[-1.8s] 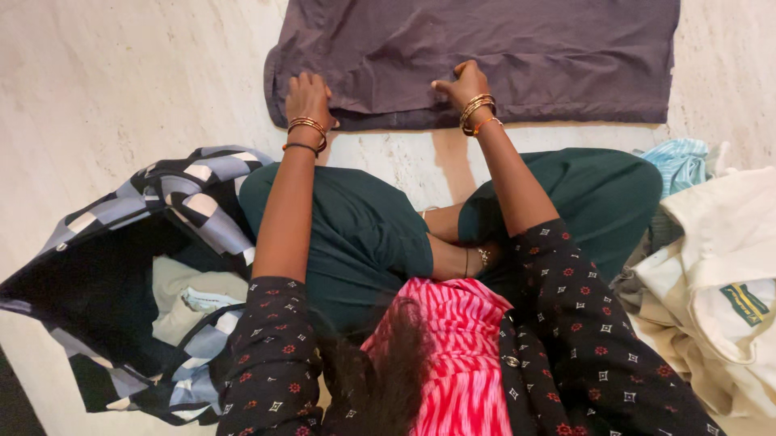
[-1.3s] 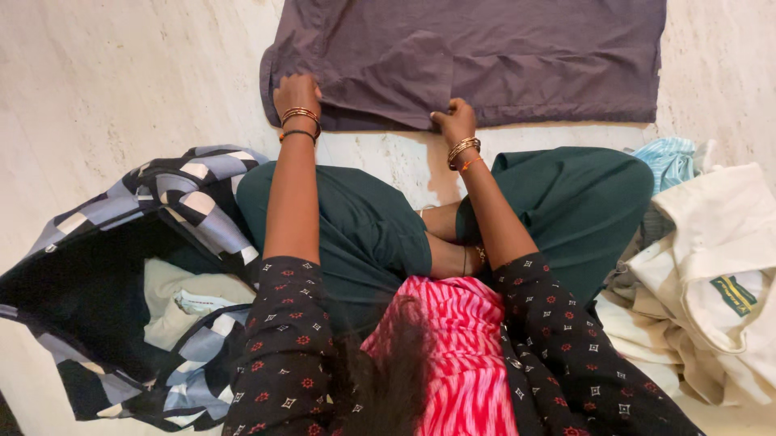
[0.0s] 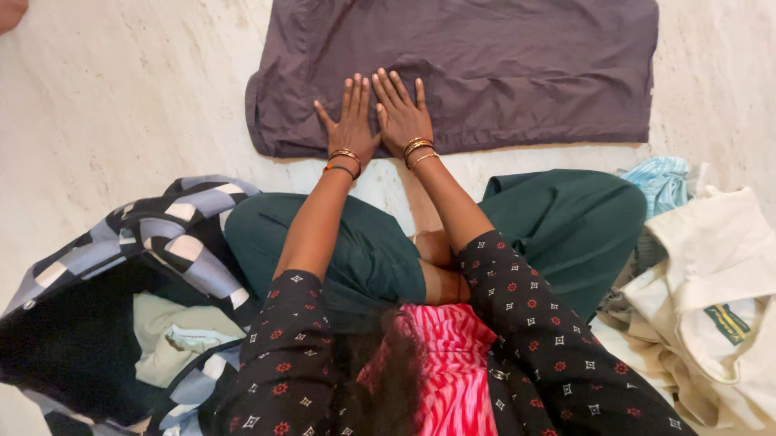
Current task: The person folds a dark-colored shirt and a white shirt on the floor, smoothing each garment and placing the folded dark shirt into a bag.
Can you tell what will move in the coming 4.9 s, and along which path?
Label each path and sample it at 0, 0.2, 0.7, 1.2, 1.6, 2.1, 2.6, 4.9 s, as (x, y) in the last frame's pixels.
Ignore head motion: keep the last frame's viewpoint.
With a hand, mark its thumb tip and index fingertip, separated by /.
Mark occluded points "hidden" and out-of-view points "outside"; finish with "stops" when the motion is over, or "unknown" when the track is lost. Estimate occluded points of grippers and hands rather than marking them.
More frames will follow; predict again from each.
dark purple-brown shirt: (455, 61) (450, 63) (448, 64) (448, 64) (448, 64) (457, 53) (467, 45) (439, 59)
left hand: (379, 117)/(362, 78) (389, 126)/(354, 81) (318, 95)/(285, 88) (352, 89)/(330, 59) (434, 124)/(418, 77) (425, 116)/(412, 68) (434, 113)/(421, 64) (235, 45)/(283, 27)
right hand: (382, 107)/(377, 77) (423, 90)/(425, 57) (514, 67)/(532, 31) (516, 66)/(536, 31) (518, 70)/(537, 38) (458, 114)/(468, 75) (628, 84)/(661, 51) (354, 38)/(338, 23)

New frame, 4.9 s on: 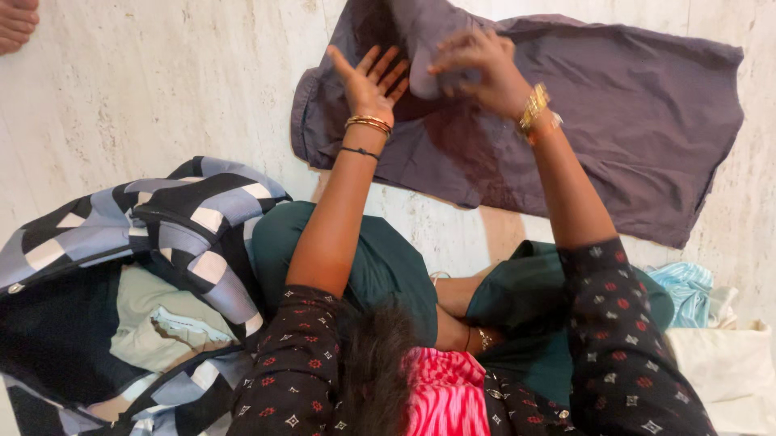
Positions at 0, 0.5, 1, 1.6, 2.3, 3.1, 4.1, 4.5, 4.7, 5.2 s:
dark purple-brown shirt: (527, 121) (514, 108) (517, 107) (510, 143) (512, 143) stops
left hand: (334, 51)/(381, 46) (405, 69)/(400, 70) (387, 44)/(380, 45) (390, 125)/(383, 128) (386, 133)/(368, 135) (379, 150)/(372, 145) (385, 151)/(396, 153) (378, 163)/(385, 164) (381, 151)/(382, 153) (373, 155)/(375, 155)
right hand: (459, 79)/(450, 62) (670, 61)/(675, 37) unknown

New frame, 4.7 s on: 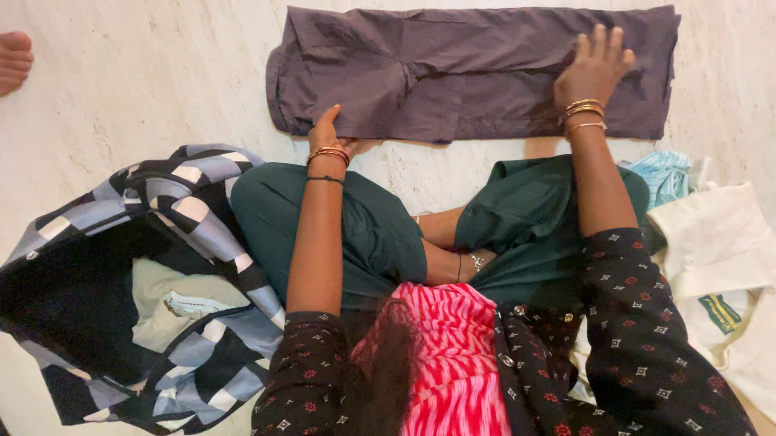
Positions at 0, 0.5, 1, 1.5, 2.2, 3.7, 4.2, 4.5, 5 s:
dark purple-brown shirt: (473, 74) (473, 76) (467, 74) (485, 76) (486, 62) (490, 65) (491, 70) (485, 73) (485, 73)
left hand: (334, 106)/(338, 108) (327, 112)/(332, 112) (317, 88)/(331, 99) (329, 74)/(337, 106) (329, 6)/(335, 33) (317, 24)/(305, 28) (381, 31)/outside (404, 56)/(400, 15) (400, 64)/(395, 23)
right hand: (568, 70)/(583, 38) (452, 50)/(453, 19) (463, 106)/(481, 68) (393, 112)/(387, 96) (429, 36)/(425, 37) (425, 80)/(421, 41) (410, 47)/(413, 20) (406, 59)/(408, 19) (536, 46)/(558, 9)

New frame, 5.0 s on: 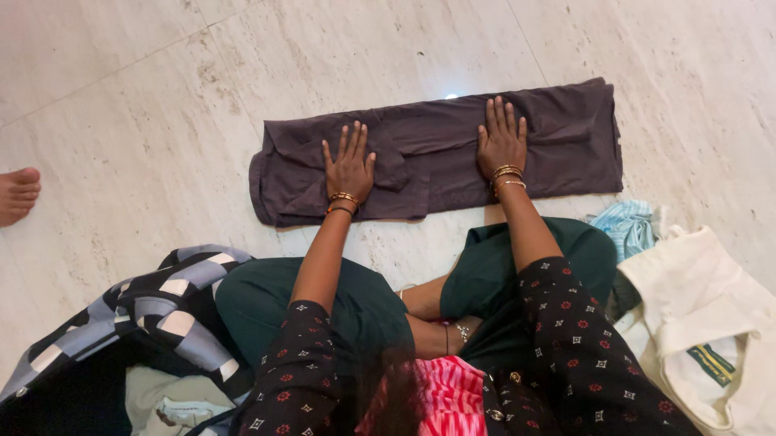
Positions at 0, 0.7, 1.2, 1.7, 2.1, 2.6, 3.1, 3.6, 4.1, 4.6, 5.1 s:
dark purple-brown shirt: (436, 155) (436, 155) (436, 155) (436, 155) (436, 155) (438, 160) (432, 164) (435, 160) (417, 166) (395, 171) (390, 168)
left hand: (373, 155)/(364, 126) (373, 155)/(366, 124) (417, 157)/(404, 127) (413, 157)/(399, 127) (410, 158)/(397, 128) (401, 166)/(388, 137) (411, 169)/(401, 138) (412, 167)/(401, 138) (409, 147)/(434, 138) (446, 163)/(436, 152) (465, 170)/(443, 155)
right hand: (479, 126)/(489, 99) (480, 129)/(492, 101) (480, 128)/(493, 101) (574, 114)/(601, 92) (580, 123)/(615, 133) (550, 146)/(603, 146) (567, 151)/(600, 144) (575, 147)/(591, 142) (517, 149)/(531, 132) (509, 187)/(523, 152) (492, 212)/(468, 179)

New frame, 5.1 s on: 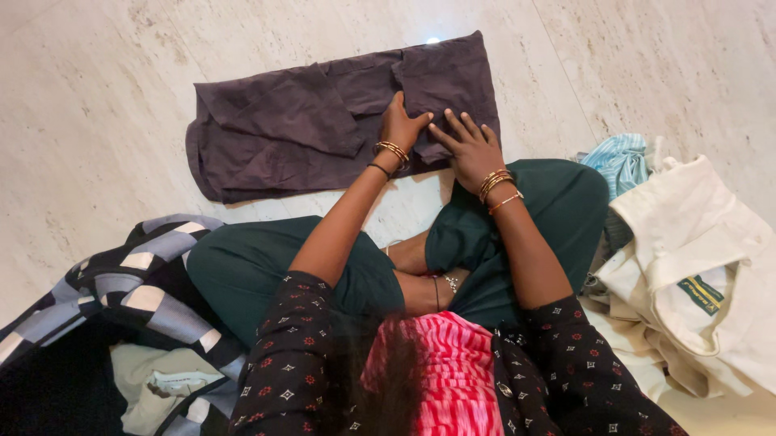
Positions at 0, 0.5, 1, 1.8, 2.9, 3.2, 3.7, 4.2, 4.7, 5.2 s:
dark purple-brown shirt: (346, 119) (346, 125) (347, 117) (350, 114) (350, 109) (385, 102) (382, 103) (381, 101) (382, 101) (375, 101)
left hand: (430, 114)/(406, 98) (411, 116)/(397, 102) (409, 102)/(401, 71) (370, 106)/(339, 73) (369, 111)/(352, 82) (409, 110)/(386, 74) stops
right hand: (458, 158)/(431, 124) (424, 179)/(418, 136) (412, 94)/(415, 63) (408, 87)/(403, 58) (476, 93)/(494, 82) (510, 89)/(536, 74) (448, 89)/(458, 49) (506, 51)/(498, 47) (460, 88)/(474, 45) (480, 60)/(485, 26)

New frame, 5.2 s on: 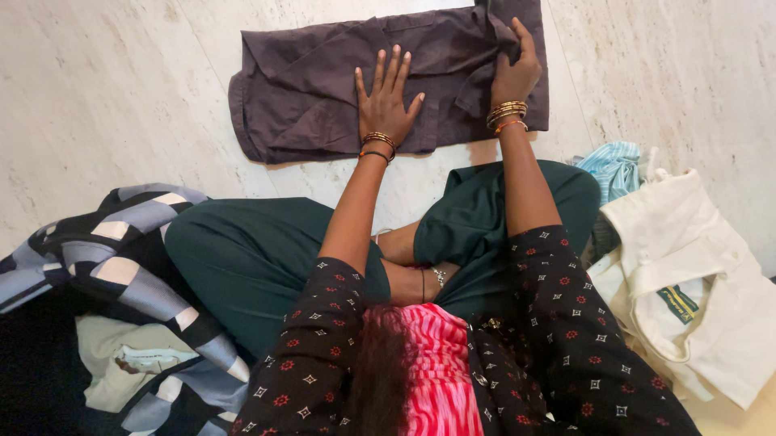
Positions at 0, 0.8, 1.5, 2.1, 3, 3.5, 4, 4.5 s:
dark purple-brown shirt: (392, 82) (386, 85) (383, 86) (389, 88) (379, 94) (380, 107) (360, 118) (412, 101)
left hand: (422, 95)/(407, 53) (421, 104)/(412, 86) (438, 111)/(420, 63) (435, 112)/(421, 68) (239, 110)/(204, 122) (260, 116)/(237, 114) (256, 94)/(226, 106) (509, 120)/(505, 98)
right hand: (503, 55)/(514, 20) (455, 58)/(458, 28) (426, 65)/(422, 35) (461, 46)/(473, 11) (427, 107)/(448, 68) (404, 136)/(417, 98) (403, 132)/(409, 113) (478, 91)/(470, 93)

